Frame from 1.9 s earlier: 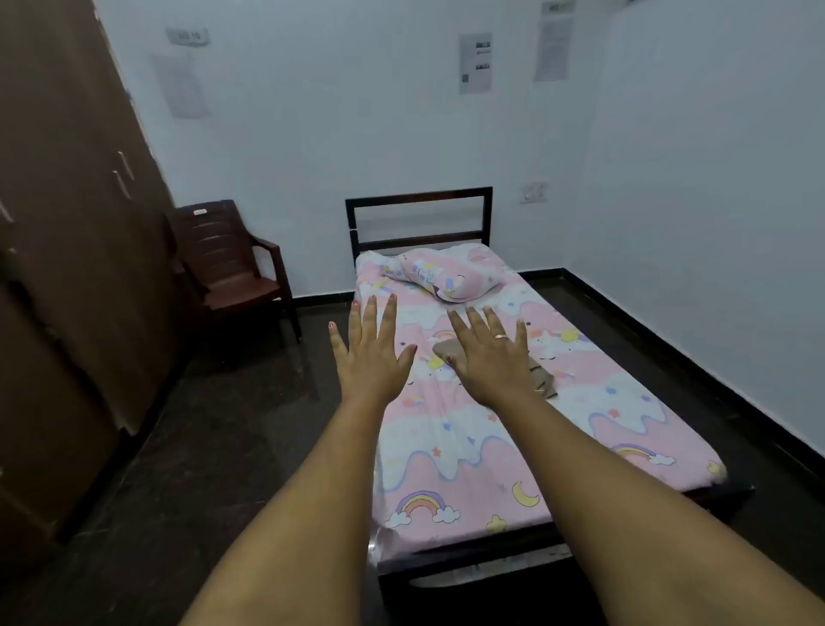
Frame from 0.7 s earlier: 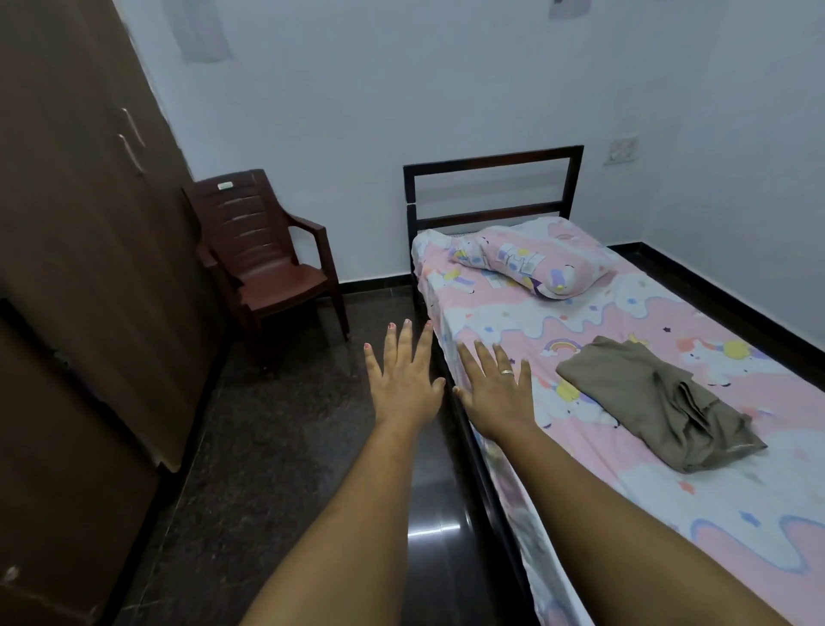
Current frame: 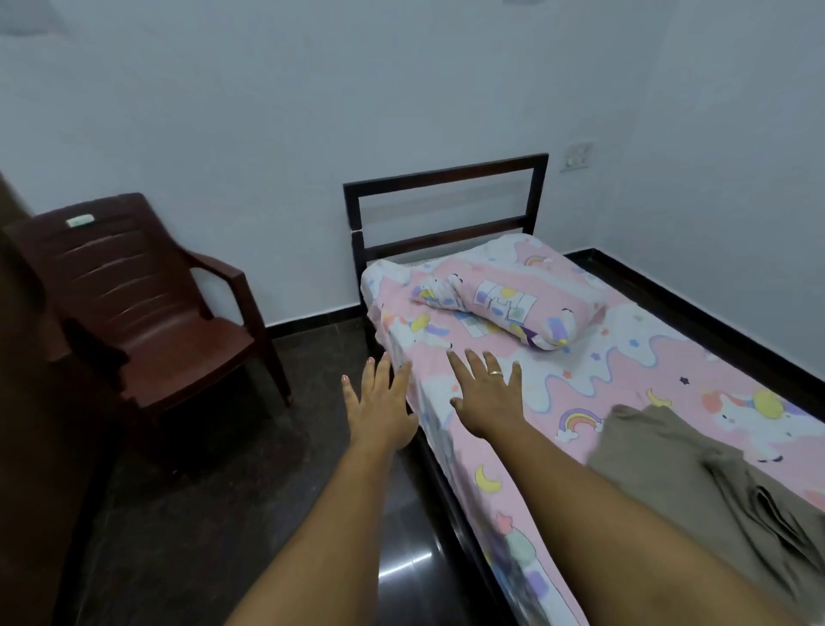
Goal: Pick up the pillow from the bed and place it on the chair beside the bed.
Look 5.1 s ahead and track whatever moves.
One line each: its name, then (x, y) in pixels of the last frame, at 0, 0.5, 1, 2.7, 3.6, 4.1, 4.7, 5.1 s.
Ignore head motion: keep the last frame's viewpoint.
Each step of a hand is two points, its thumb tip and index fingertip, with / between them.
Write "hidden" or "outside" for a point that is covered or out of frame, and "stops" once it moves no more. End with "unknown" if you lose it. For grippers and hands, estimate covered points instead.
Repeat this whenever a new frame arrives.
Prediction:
pink and white patterned pillow: (513, 301) (513, 301) (513, 301) (485, 300) (417, 249) (314, 210) (200, 214) (134, 193)
left hand: (412, 406)/(405, 353) (417, 323)/(419, 300) (462, 305)/(459, 306) (480, 301)/(479, 317) (390, 161)/(394, 154) (261, 126)/(265, 151) (106, 187)/(122, 208) (83, 197)/(92, 212)
right hand: (452, 391)/(454, 344) (447, 317)/(456, 287) (482, 300)/(491, 285) (479, 314)/(484, 317) (454, 218)/(447, 236) (362, 181)/(357, 185) (220, 176)/(214, 164) (156, 153)/(161, 160)

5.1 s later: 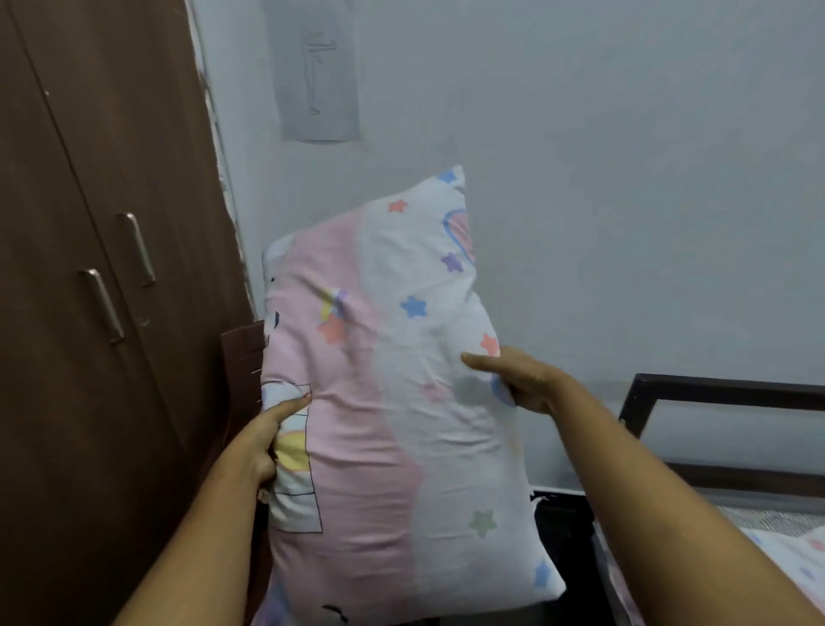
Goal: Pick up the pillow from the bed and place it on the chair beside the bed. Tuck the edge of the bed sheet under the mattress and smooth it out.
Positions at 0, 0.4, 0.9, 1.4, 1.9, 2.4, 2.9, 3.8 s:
pink and white patterned pillow: (393, 413) (362, 383) (314, 352) (300, 369) (298, 379) (305, 394) (305, 394) hidden
left hand: (319, 398)/(320, 411) (306, 407)/(290, 410) (323, 411)/(322, 413) (312, 388)/(306, 410) (282, 357)/(272, 351) (283, 372)/(279, 367) (398, 380)/(402, 368) (687, 513)/(689, 512)
right hand: (457, 364)/(453, 363) (381, 333)/(391, 325) (307, 318)/(308, 311) (301, 346)/(300, 347) (343, 348)/(359, 344) (352, 359)/(358, 356) (429, 376)/(433, 362) (755, 554)/(773, 552)

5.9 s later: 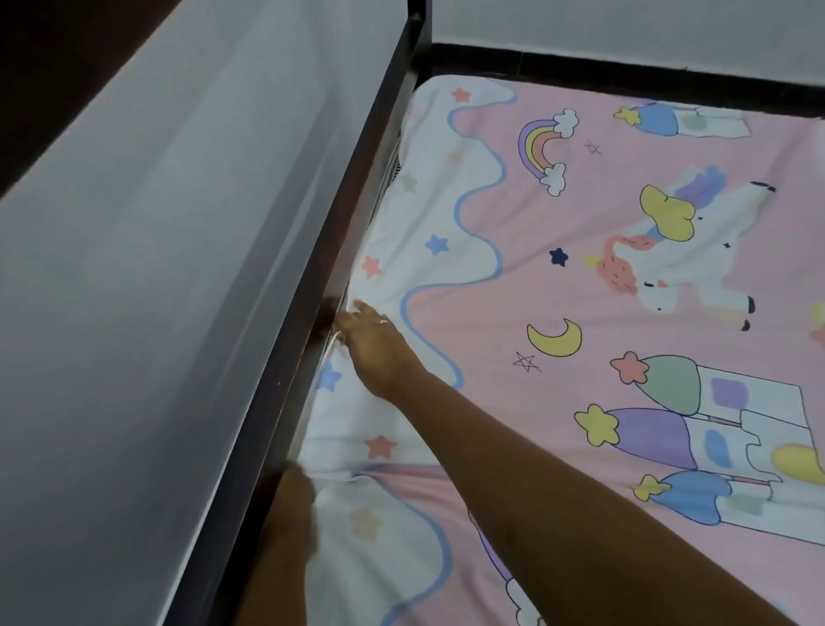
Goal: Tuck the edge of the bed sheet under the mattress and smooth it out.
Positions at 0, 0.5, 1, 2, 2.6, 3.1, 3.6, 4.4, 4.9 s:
pink unicorn-print bed sheet: (619, 342) (605, 360) (623, 439) (695, 569) (716, 583) (710, 466) (658, 379) (551, 345) (554, 370)
right hand: (360, 332)/(339, 316) (335, 397)/(323, 353) outside outside outside (378, 580)/(361, 570) (374, 355)/(362, 330) (342, 315)/(340, 310) unknown

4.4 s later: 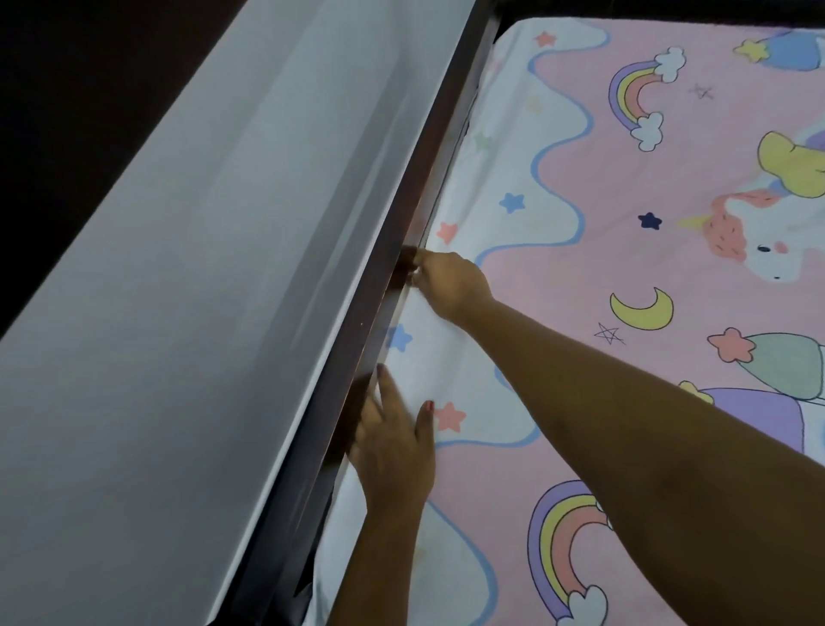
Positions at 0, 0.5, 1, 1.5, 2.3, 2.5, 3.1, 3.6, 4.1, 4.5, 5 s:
pink unicorn-print bed sheet: (644, 303) (644, 331) (643, 359) (799, 447) outside outside outside outside outside outside outside

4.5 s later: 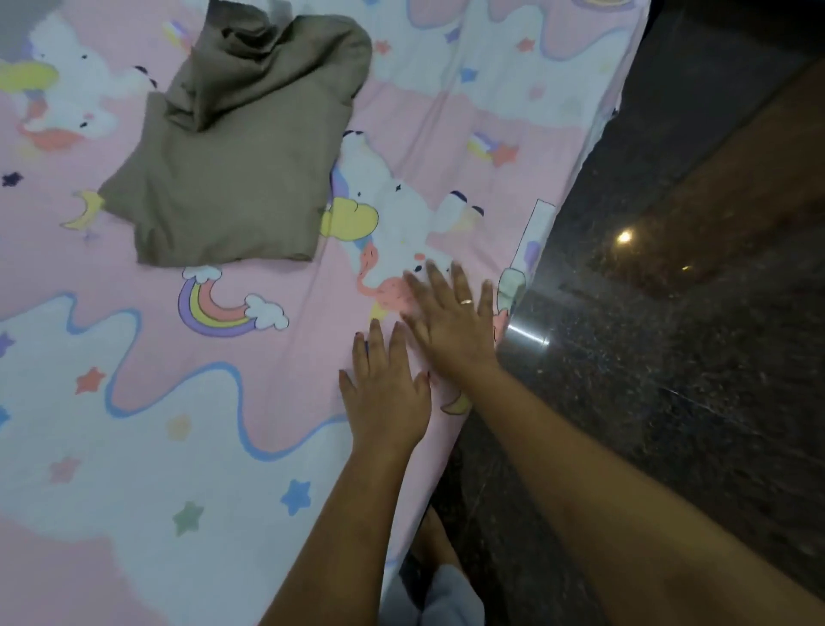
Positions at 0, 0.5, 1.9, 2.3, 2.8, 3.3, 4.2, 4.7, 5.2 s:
pink unicorn-print bed sheet: (219, 348) (260, 288) (376, 209) (375, 198) (378, 201) (400, 162) (452, 57) (441, 47) (433, 42)
left hand: (421, 363)/(393, 317) (463, 289)/(447, 244) (554, 233)/(546, 196) (568, 206)/(553, 176) (554, 219)/(547, 186) (581, 167)/(569, 139) (634, 25)/(601, 21) (631, 1)/outside outside
right hand: (406, 313)/(411, 273) (547, 214)/(538, 237) (558, 260)/(549, 267) (561, 199)/(545, 223) (574, 213)/(567, 224) (581, 153)/(575, 160) (612, 55)/(602, 72) (615, 90)/(613, 101) (648, 66)/(646, 78)

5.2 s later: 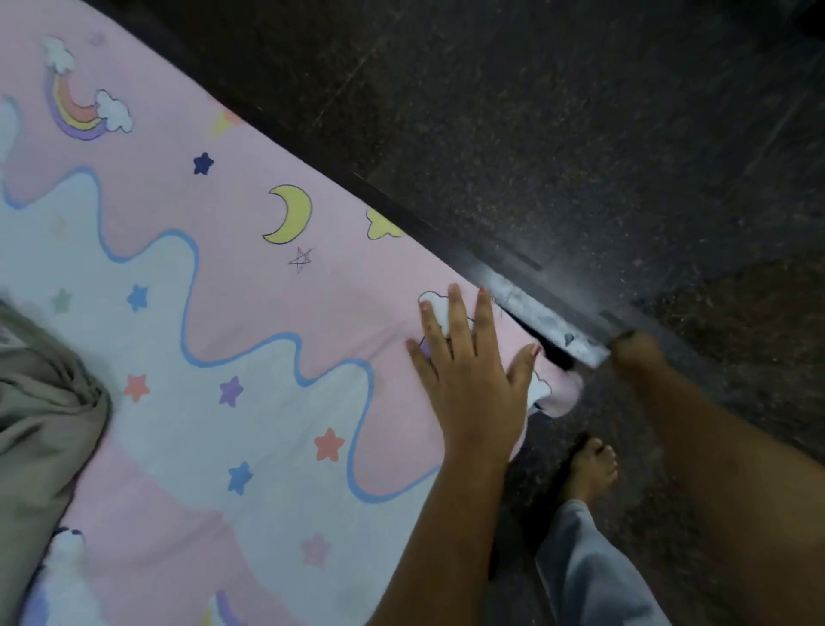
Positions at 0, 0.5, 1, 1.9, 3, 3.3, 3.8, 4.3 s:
pink unicorn-print bed sheet: (193, 400) (108, 548) (74, 538) (79, 435) (79, 339) (66, 313) (52, 308) (65, 311)
left hand: (529, 344)/(478, 294) (319, 426)/(280, 420) (349, 456)/(307, 450) (273, 282)/(268, 325) (128, 154)/(119, 207) (136, 177)/(105, 210) (101, 126)/(79, 172) (89, 115)/(61, 160)
right hand: (613, 344)/(615, 345) (271, 356)/(247, 338) (273, 214)/(250, 182) (257, 301)/(252, 308) (46, 93)/(11, 70) (86, 178)/(63, 196) (53, 172)/(41, 198) outside/(27, 37)

